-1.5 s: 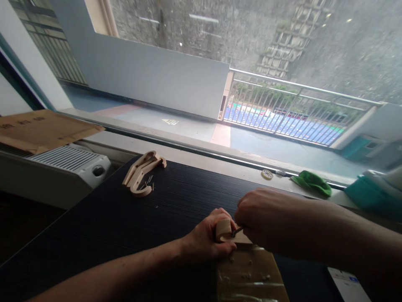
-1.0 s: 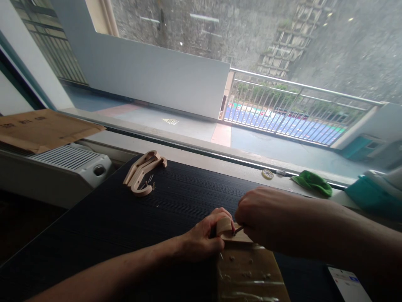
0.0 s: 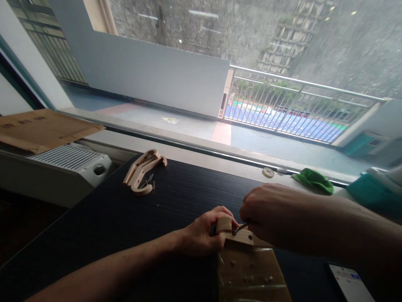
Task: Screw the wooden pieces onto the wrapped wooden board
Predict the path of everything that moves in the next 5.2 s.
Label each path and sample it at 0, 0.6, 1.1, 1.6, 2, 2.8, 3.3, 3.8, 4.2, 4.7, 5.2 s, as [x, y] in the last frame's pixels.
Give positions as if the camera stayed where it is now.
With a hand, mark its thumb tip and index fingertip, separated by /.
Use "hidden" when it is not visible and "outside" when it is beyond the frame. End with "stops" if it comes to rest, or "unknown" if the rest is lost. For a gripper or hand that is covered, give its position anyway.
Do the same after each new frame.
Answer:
black-handled screwdriver: [245, 224] [246, 228] [246, 227] [245, 228] [244, 233] [241, 238] [246, 236] [239, 237] [242, 235] [240, 236] [245, 235]
left hand: [224, 242]/[238, 233] [225, 248]/[239, 237] [225, 249]/[238, 237] [227, 248]/[236, 240] [234, 249]/[232, 242] [238, 245]/[231, 245] [238, 243]/[230, 247] [238, 243]/[231, 246] [238, 243]/[233, 245] [238, 244]/[234, 244] [239, 245]/[232, 247]
right hand: [262, 225]/[266, 237] [260, 227]/[266, 241] [262, 231]/[263, 243] [262, 232]/[261, 243] [270, 233]/[277, 247] [254, 240]/[255, 248] [256, 242]/[256, 242] [250, 239]/[260, 247] [254, 238]/[257, 249] [259, 245]/[258, 249] [262, 243]/[258, 247]

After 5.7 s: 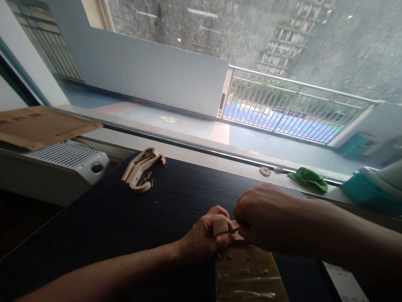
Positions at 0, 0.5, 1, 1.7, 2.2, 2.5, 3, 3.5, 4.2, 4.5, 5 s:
black-handled screwdriver: [238, 228] [238, 227] [241, 224] [237, 227] [240, 225] [250, 224] [248, 225] [253, 223] [245, 216] [243, 217] [241, 215]
left hand: [234, 239]/[230, 240] [234, 239]/[231, 239] [234, 238]/[230, 240] [235, 238]/[230, 240] [235, 239]/[229, 240] [235, 241]/[230, 240] [239, 243]/[227, 238] [239, 247]/[228, 237] [236, 239]/[227, 234] [238, 243]/[225, 234] [236, 244]/[225, 234]
right hand: [249, 232]/[250, 238] [247, 225]/[259, 235] [254, 227]/[255, 237] [246, 223]/[252, 233] [255, 226]/[258, 236] [258, 226]/[252, 230] [252, 222]/[251, 227] [262, 231]/[251, 224] [244, 218]/[243, 211] [243, 222]/[236, 209] [241, 223]/[233, 204]

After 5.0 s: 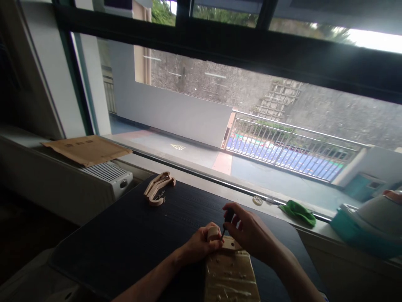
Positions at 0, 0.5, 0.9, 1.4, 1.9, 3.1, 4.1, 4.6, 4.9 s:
black-handled screwdriver: [227, 221] [231, 221] [236, 244] [236, 254] [236, 260] outside [241, 283] [240, 289] [241, 292]
curved wooden hook: [227, 242] [228, 244] [232, 269] [233, 277] hidden hidden outside outside outside
left hand: [224, 247]/[217, 241] [222, 254]/[221, 239] [226, 280]/[224, 259] [229, 283]/[224, 266] unknown
right hand: [227, 226]/[223, 214] [231, 224]/[229, 216] [237, 246]/[234, 236] [235, 253]/[233, 241] [237, 262]/[233, 248] outside/[236, 301] [238, 280]/[240, 257] [237, 286]/[239, 260] [236, 290]/[239, 265]

